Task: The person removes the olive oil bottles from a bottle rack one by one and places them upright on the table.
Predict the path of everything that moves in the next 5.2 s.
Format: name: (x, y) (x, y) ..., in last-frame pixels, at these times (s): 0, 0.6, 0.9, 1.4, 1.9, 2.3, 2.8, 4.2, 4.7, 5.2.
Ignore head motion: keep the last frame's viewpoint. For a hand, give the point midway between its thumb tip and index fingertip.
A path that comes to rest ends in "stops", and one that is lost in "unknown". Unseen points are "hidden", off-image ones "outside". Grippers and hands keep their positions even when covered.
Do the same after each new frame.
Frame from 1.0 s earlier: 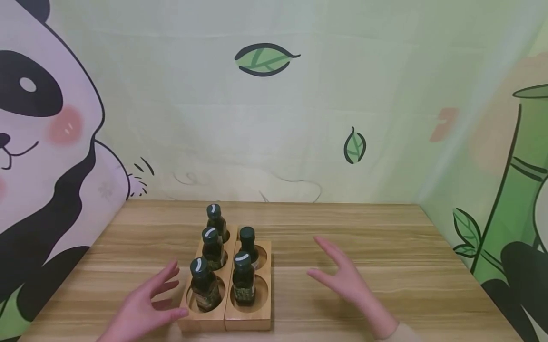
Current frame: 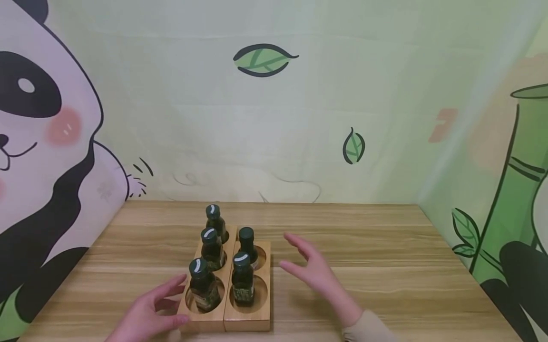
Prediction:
small dark bottle with white label: (248, 245) (248, 245) (248, 245) (248, 245) (248, 245) (248, 244) (250, 245) (300, 225) (308, 223) (310, 224)
right hand: (279, 241) (270, 235) (264, 234) (254, 236) (246, 233) (244, 233) (246, 231) (296, 205) (305, 203) (306, 205)

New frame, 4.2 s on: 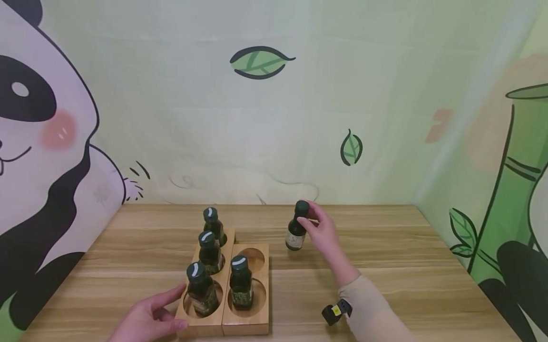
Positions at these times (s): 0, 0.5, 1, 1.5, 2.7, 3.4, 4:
right hand: (295, 207) (303, 205) (304, 207) (304, 207) (308, 222) (293, 234) (274, 243)

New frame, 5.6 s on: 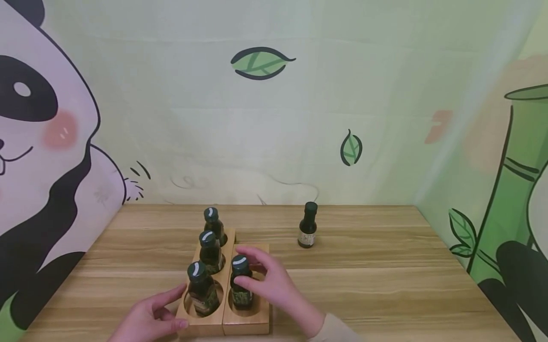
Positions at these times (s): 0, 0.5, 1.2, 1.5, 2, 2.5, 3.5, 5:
dark square olive oil bottle: (241, 283) (241, 283) (242, 282) (245, 278) (256, 266) (278, 259) (316, 250) (331, 229)
right hand: (234, 255) (234, 256) (235, 256) (240, 252) (253, 240) (274, 233) (310, 226) (324, 207)

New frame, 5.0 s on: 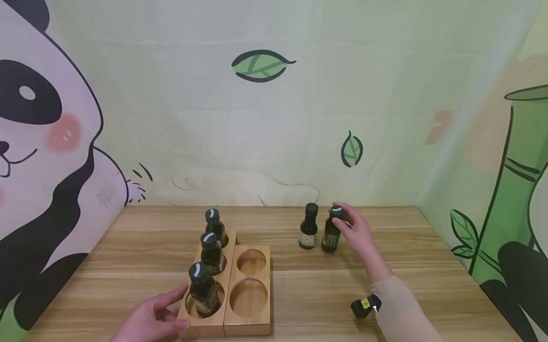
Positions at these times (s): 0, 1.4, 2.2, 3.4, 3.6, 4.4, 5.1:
right hand: (325, 208) (327, 209) (336, 218) (325, 227) (317, 230) (283, 237) (254, 245)

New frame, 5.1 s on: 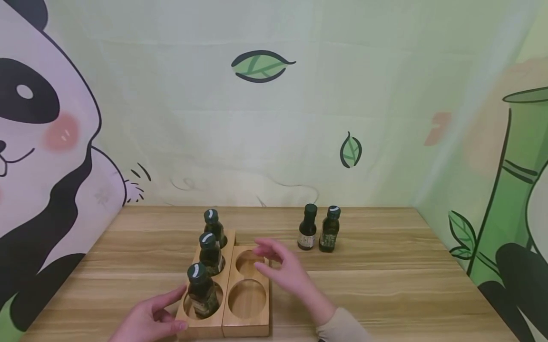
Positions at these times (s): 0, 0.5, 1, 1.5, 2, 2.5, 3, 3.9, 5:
dark round olive oil bottle: (202, 291) (202, 291) (202, 291) (202, 291) (202, 291) (201, 291) (201, 292) (220, 270) (279, 250)
right hand: (253, 246) (234, 251) (214, 258) (202, 262) (198, 263) (197, 264) (197, 264) (220, 242) (279, 225)

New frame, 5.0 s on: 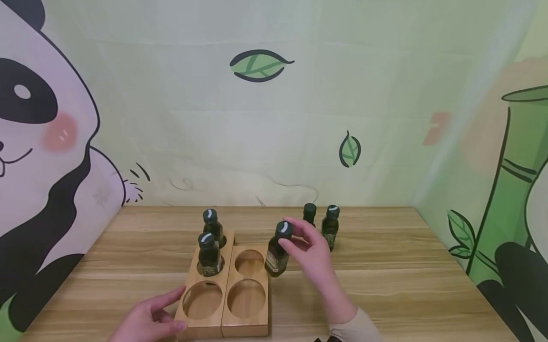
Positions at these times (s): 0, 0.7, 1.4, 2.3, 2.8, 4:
dark round olive oil bottle: (278, 250) (316, 247) (346, 241) (355, 234) (353, 232) (351, 231)
right hand: (278, 225) (314, 222) (343, 218) (350, 210) stops

